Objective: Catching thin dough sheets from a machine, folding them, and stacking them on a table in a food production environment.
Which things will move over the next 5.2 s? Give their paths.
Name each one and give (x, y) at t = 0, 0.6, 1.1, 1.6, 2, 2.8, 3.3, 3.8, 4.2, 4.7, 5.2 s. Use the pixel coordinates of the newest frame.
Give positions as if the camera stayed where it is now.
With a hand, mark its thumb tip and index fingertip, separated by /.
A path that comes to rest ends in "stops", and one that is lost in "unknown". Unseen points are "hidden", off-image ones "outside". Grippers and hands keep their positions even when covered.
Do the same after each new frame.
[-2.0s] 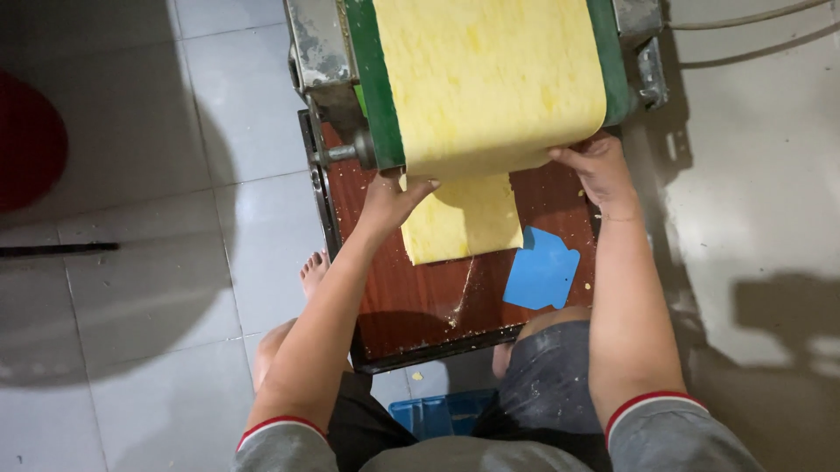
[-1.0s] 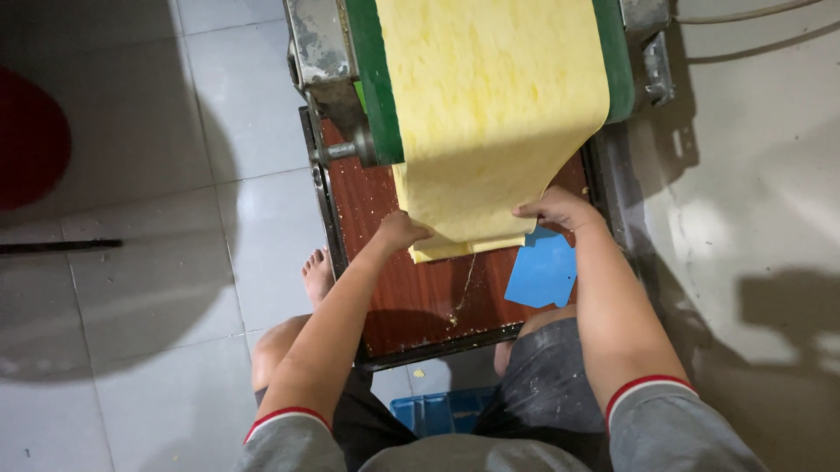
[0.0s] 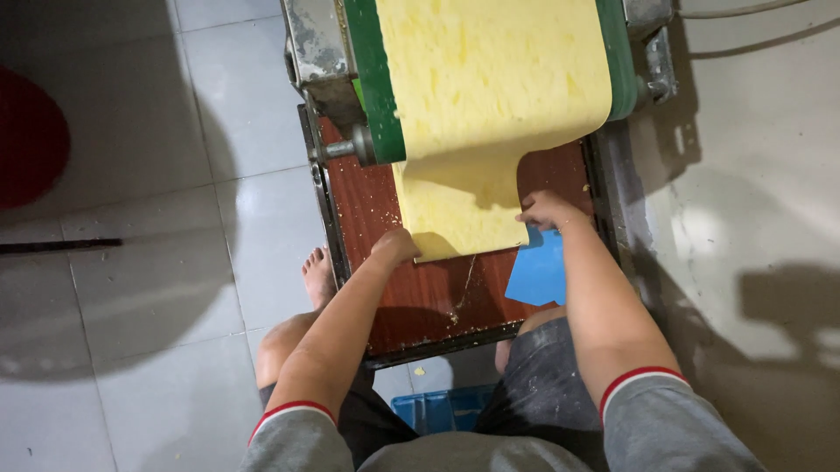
long yellow dough sheet: (483, 128) (490, 113) (491, 112) (490, 119) (489, 124) (486, 129) (486, 124) (491, 119) (492, 120) (491, 129) (489, 132)
left hand: (417, 259)/(406, 253) (444, 181)/(415, 158) (440, 179)/(435, 158) (436, 190)/(427, 193) (433, 216)/(424, 220) (423, 262)/(413, 250) (417, 213)/(382, 175) (446, 183)/(424, 160) (440, 183)/(427, 179) (433, 217)/(421, 210) (434, 261)/(413, 243)
right hand: (517, 221)/(524, 202) (552, 147)/(563, 126) (550, 145)/(559, 127) (523, 173)/(527, 152) (513, 197)/(520, 186) (518, 230)/(518, 218) (524, 193)/(547, 182) (545, 152)/(555, 125) (538, 167)/(543, 153) (521, 207)/(525, 199) (520, 229)/(533, 225)

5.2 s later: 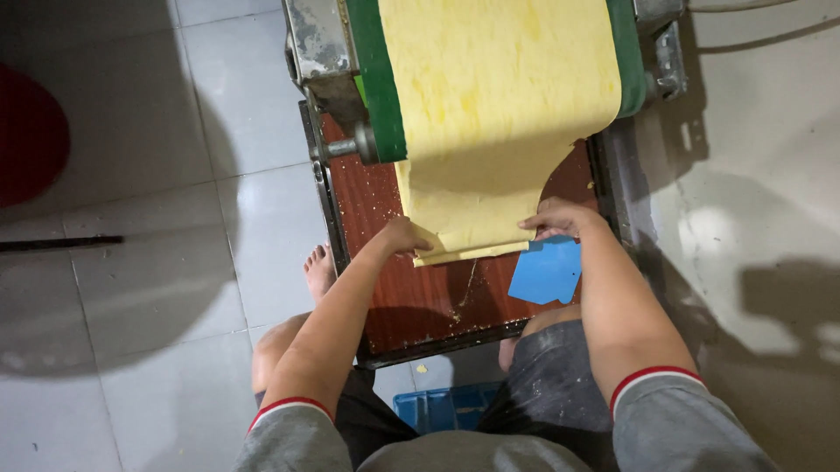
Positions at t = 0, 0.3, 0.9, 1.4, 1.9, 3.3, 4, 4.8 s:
long yellow dough sheet: (490, 128) (488, 130) (488, 126) (495, 118) (499, 126) (474, 144) (494, 126) (491, 123)
left hand: (433, 259)/(413, 240) (425, 258)/(413, 257) (412, 232)/(390, 209) (454, 173)/(435, 158) (448, 191)/(436, 188) (426, 262)/(405, 256) (413, 208)/(389, 187) (439, 167)/(421, 167)
right hand: (521, 227)/(534, 222) (523, 237)/(534, 226) (524, 221)/(541, 193) (550, 139)/(562, 111) (533, 168)/(536, 144) (519, 230)/(526, 227) (541, 196)/(551, 201) (538, 160)/(544, 128)

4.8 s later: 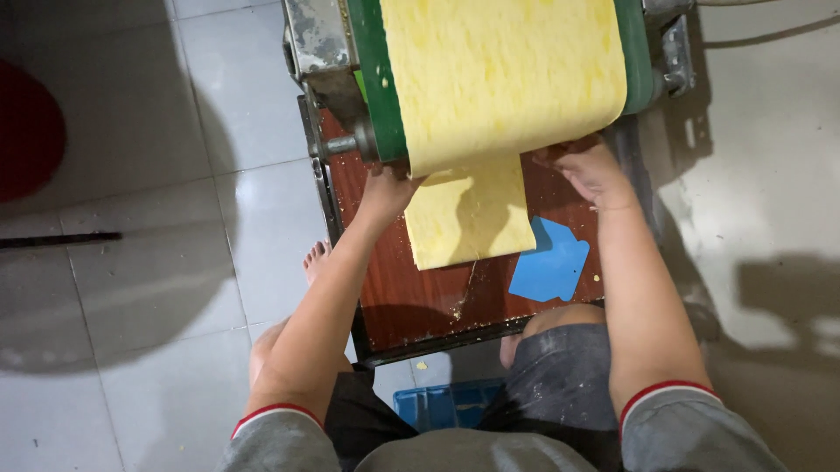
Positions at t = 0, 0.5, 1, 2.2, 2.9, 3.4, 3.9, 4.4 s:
long yellow dough sheet: (492, 121) (493, 131) (491, 135) (491, 136) (495, 126) (499, 132) (500, 141) (503, 142)
left hand: (440, 166)/(422, 166) (418, 209)/(410, 207) (437, 221)/(409, 205) (432, 258)/(409, 263) (462, 179)/(441, 159) (453, 198)/(443, 185) (443, 222)/(423, 212) (443, 255)/(422, 256)
right hand: (540, 158)/(546, 126) (516, 200)/(530, 183) (520, 198)/(542, 199) (524, 242)/(537, 238) (549, 145)/(565, 112) (542, 165)/(549, 137) (526, 206)/(534, 193) (522, 240)/(532, 230)

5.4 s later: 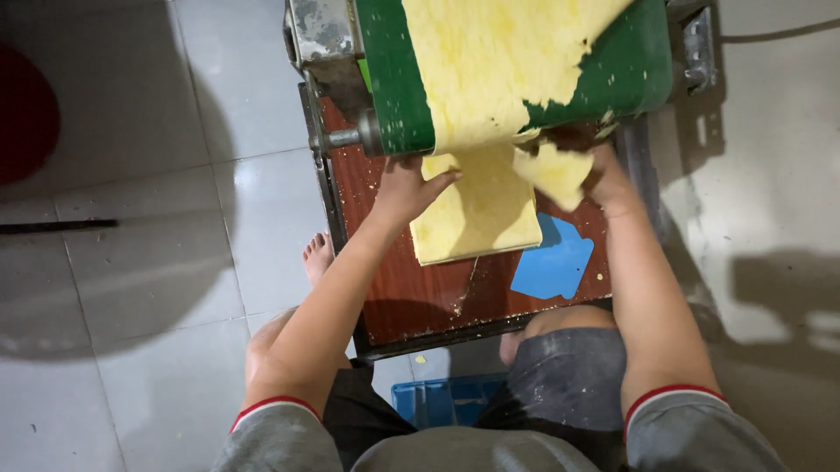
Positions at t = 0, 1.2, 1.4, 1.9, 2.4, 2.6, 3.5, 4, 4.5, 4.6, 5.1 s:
long yellow dough sheet: (488, 128) (508, 127) (508, 123) (509, 116) (509, 119) (508, 124) (503, 132) (504, 128) (505, 110) (505, 103) (507, 98)
left hand: (458, 172)/(429, 143) (439, 246)/(422, 229) (426, 234)/(427, 212) (463, 171)/(421, 140) (451, 185)/(442, 176) (443, 205)/(430, 195) (433, 249)/(418, 237) (432, 239)/(416, 250) (429, 189)/(391, 161) (442, 185)/(412, 145) (462, 175)/(434, 150)
right hand: (553, 184)/(552, 180) (531, 202)/(526, 195) (544, 188)/(547, 179) (558, 146)/(574, 119) (571, 146)/(582, 119) (558, 163)/(564, 140) (527, 228)/(550, 234) (524, 221)/(540, 220) (527, 175)/(561, 137) (543, 153)/(578, 102) (571, 144)/(585, 113)

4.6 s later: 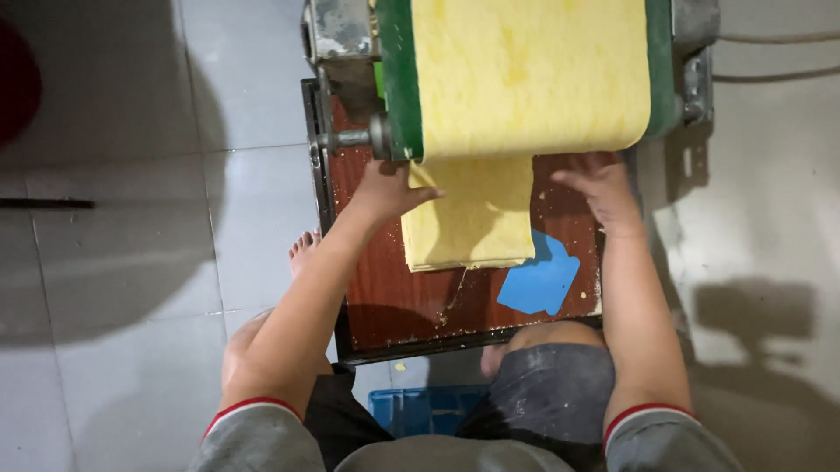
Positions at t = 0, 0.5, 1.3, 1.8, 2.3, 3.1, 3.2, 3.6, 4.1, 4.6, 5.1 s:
long yellow dough sheet: (509, 121) (514, 116) (513, 128) (514, 131) (510, 130) (516, 125) (515, 126) (515, 133) (514, 140) (496, 146) (509, 144)
left hand: (442, 195)/(414, 153) (465, 187)/(437, 160) (441, 228)/(417, 207) (442, 269)/(419, 251) (422, 249)/(404, 243) (450, 181)/(425, 157) (452, 186)/(429, 160) (442, 204)/(438, 191) (446, 230)/(413, 207) (432, 255)/(407, 258) (436, 213)/(402, 171)
right hand: (543, 172)/(578, 126) (569, 166)/(584, 137) (527, 214)/(531, 184) (511, 247)/(528, 242) (510, 241)/(533, 243) (565, 168)/(584, 139) (569, 167)/(586, 139) (559, 175)/(566, 160) (528, 212)/(533, 196) (513, 237)/(538, 243) (531, 210)/(566, 223)

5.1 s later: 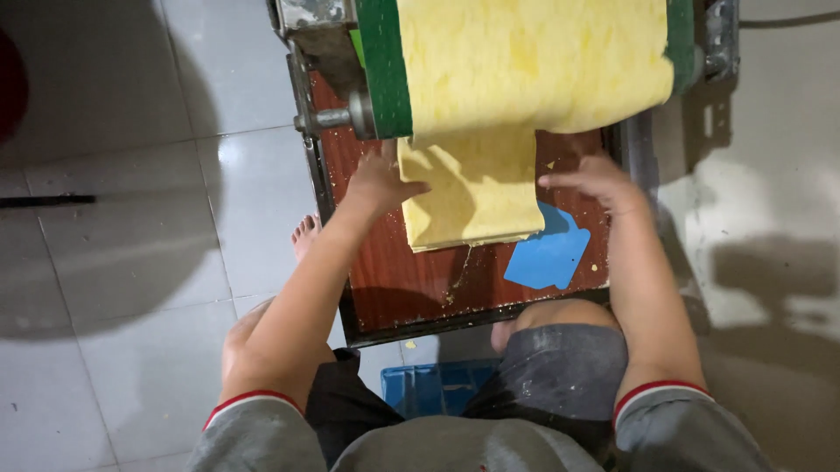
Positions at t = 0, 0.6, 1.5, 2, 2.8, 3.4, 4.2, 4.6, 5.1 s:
long yellow dough sheet: (508, 111) (501, 128) (473, 185) (474, 201) (480, 204) (479, 207) (483, 209) (478, 217) (482, 227)
left hand: (433, 191)/(395, 147) (468, 167)/(457, 156) (422, 174)/(390, 179) (421, 164)/(418, 198) (449, 159)/(433, 184) (431, 168)/(418, 184) (446, 165)/(431, 176) (431, 195)/(419, 197) (400, 211)/(390, 209)
right hand: (533, 181)/(572, 193) (559, 159)/(574, 124) (514, 178)/(527, 182) (517, 150)/(516, 163) (536, 150)/(519, 164) (521, 176)/(520, 179) (555, 161)/(564, 178) (547, 259)/(585, 210) (513, 179)/(518, 187)

